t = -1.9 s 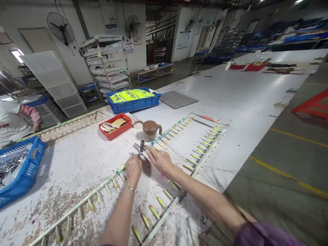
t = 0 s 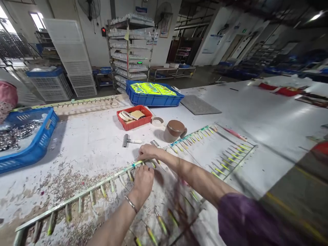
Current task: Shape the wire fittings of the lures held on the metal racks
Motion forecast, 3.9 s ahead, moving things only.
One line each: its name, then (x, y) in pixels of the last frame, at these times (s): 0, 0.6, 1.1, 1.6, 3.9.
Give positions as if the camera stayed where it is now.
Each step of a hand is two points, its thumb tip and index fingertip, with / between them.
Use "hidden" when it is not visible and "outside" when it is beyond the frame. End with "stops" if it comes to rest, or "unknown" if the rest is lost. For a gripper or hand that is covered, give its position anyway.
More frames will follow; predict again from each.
left hand: (147, 174)/(154, 174) (144, 171)/(145, 165) (142, 173)/(142, 172) (143, 174)/(144, 174) (143, 175)/(143, 175)

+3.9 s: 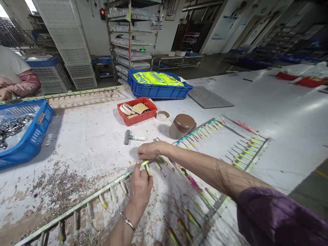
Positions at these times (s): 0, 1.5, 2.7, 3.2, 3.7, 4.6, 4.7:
left hand: (145, 175)/(146, 175) (147, 174)/(147, 176) (147, 174)/(147, 177) (147, 175)/(148, 177) (147, 175)/(148, 178) (147, 172)/(147, 171) (140, 170)/(142, 174)
right hand: (141, 160)/(144, 161) (142, 162)/(146, 160) (142, 162)/(145, 162) (141, 161)/(145, 159) (143, 163)/(144, 162) (169, 167)/(172, 170) (195, 190)/(198, 195)

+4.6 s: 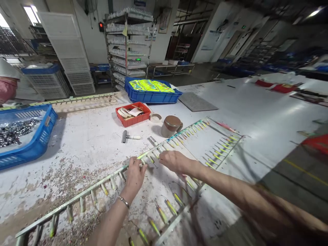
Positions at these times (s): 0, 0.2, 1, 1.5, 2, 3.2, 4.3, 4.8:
long metal rack of yellow lures: (177, 171) (175, 169) (174, 165) (169, 165) (191, 161) (249, 165) (268, 168) (267, 170)
left hand: (143, 165)/(143, 165) (136, 163)/(138, 167) (124, 178)/(126, 181) (125, 170)/(121, 170) (136, 163)/(133, 169) (217, 161)/(205, 151) (226, 164)/(211, 164) unknown
right hand: (161, 160)/(163, 163) (181, 177)/(184, 182) (175, 168)/(176, 167) (169, 168)/(169, 165) unknown

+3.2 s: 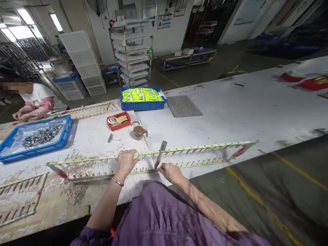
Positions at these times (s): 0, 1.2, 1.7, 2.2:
right hand: (159, 167)/(161, 169) (143, 157)/(142, 153) unknown

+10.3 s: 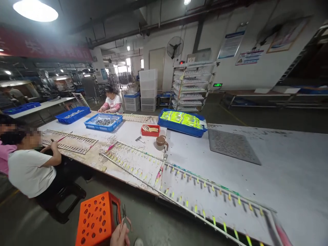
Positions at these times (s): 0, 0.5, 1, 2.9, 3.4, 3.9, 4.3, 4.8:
small pliers: hidden (133, 188) (163, 174) (158, 154) stops

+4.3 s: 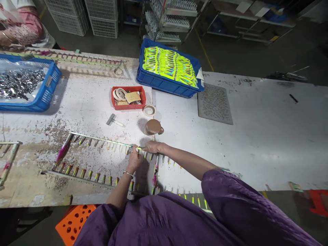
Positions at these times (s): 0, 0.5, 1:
long metal rack of yellow lures: (155, 174) (156, 174) (167, 180)
small pliers: (145, 148) (147, 150) (161, 162)
left hand: (138, 156)/(137, 147) (139, 157)/(138, 148) (154, 166)/(149, 162)
right hand: (143, 150)/(148, 151) (146, 152)/(148, 151) (161, 166)/(162, 162)

